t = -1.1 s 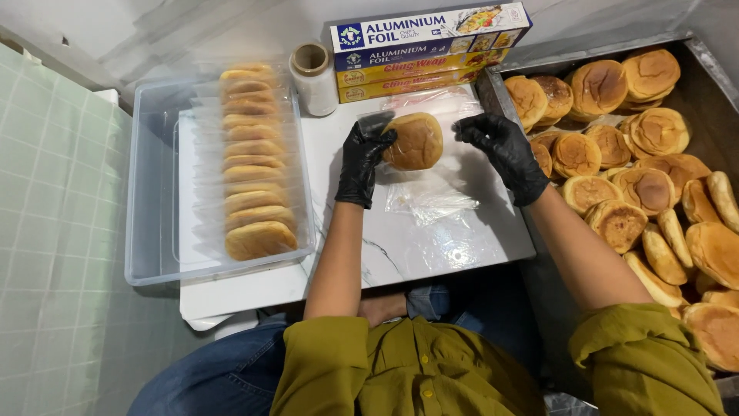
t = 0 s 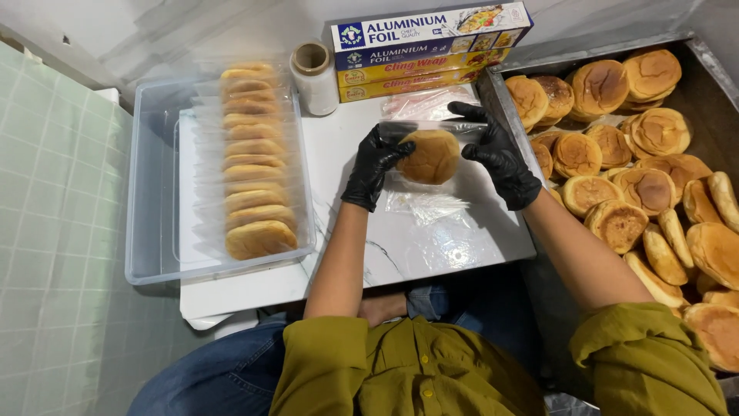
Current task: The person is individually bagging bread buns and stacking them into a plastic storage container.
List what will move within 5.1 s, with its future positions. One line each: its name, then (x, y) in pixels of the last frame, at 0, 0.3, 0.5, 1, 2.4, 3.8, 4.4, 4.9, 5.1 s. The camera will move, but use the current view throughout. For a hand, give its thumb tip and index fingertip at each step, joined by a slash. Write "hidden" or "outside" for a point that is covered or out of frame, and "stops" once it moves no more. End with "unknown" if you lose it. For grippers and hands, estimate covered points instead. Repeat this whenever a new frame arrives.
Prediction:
bread bun in clear plastic bag: (428, 156) (430, 158) (431, 157) (439, 152) (452, 139) (420, 140) (410, 135) (417, 140) (425, 147)
left hand: (415, 147)/(400, 124) (418, 149)/(404, 128) (420, 149)/(407, 130) (402, 128)/(398, 124) (411, 159)/(408, 155) (409, 146)/(406, 129) (398, 142)/(393, 125) (404, 144)/(399, 127) (412, 150)/(409, 131)
right hand: (459, 149)/(458, 102) (443, 157)/(447, 136) (435, 159)/(450, 150) (435, 148)/(453, 138) (459, 133)/(469, 121) (447, 142)/(452, 124) (454, 122)/(455, 123) (452, 138)/(459, 106) (443, 149)/(456, 121)

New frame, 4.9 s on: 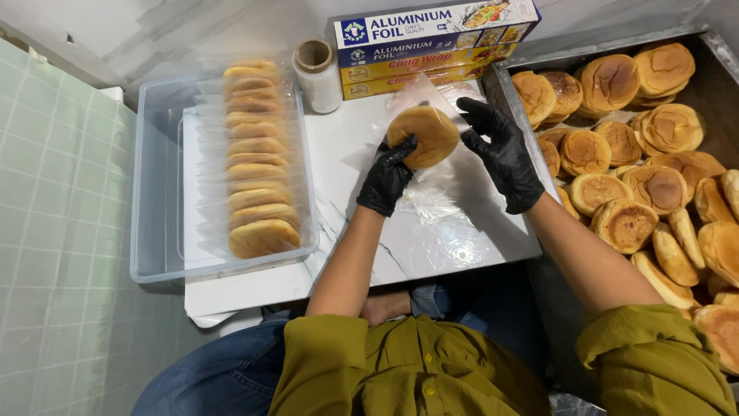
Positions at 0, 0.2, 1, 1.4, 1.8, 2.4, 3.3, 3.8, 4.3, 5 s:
bread bun in clear plastic bag: (423, 136) (430, 143) (439, 144) (433, 169) (433, 171) (433, 170) (437, 165) (436, 170) (441, 208) (443, 202)
left hand: (409, 140)/(404, 122) (417, 146)/(414, 127) (371, 113)/(395, 96) (412, 126)/(402, 102) (414, 129)/(413, 126) (405, 131)/(412, 132) (391, 127)/(394, 129) (421, 128)/(415, 128) (439, 183)/(435, 181) (431, 176)/(426, 168)
right hand: (457, 134)/(465, 101) (449, 146)/(462, 117) (445, 147)/(458, 127) (443, 168)/(449, 147) (444, 169)/(449, 146) (443, 168)/(448, 145) (444, 161)/(451, 139) (447, 169)/(451, 143) (443, 205)/(442, 184) (444, 198)/(444, 178)

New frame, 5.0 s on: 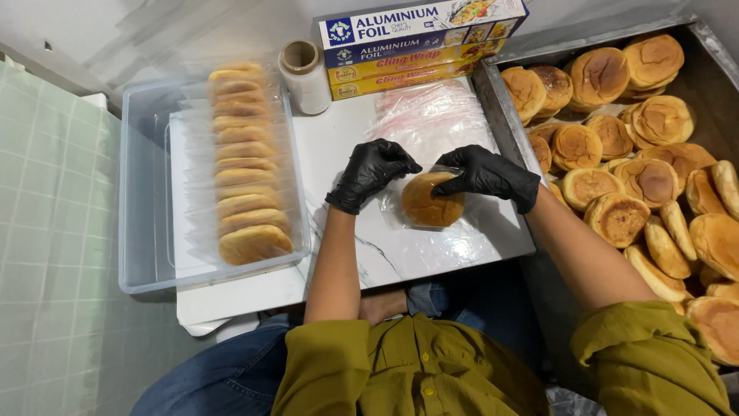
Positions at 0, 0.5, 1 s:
bread bun in clear plastic bag: (433, 200) (427, 199) (420, 188)
left hand: (421, 174)/(415, 167) (422, 194)/(413, 180) (418, 186)/(406, 169)
right hand: (434, 196)/(434, 176) (441, 185)/(439, 166) (450, 150)/(452, 135)

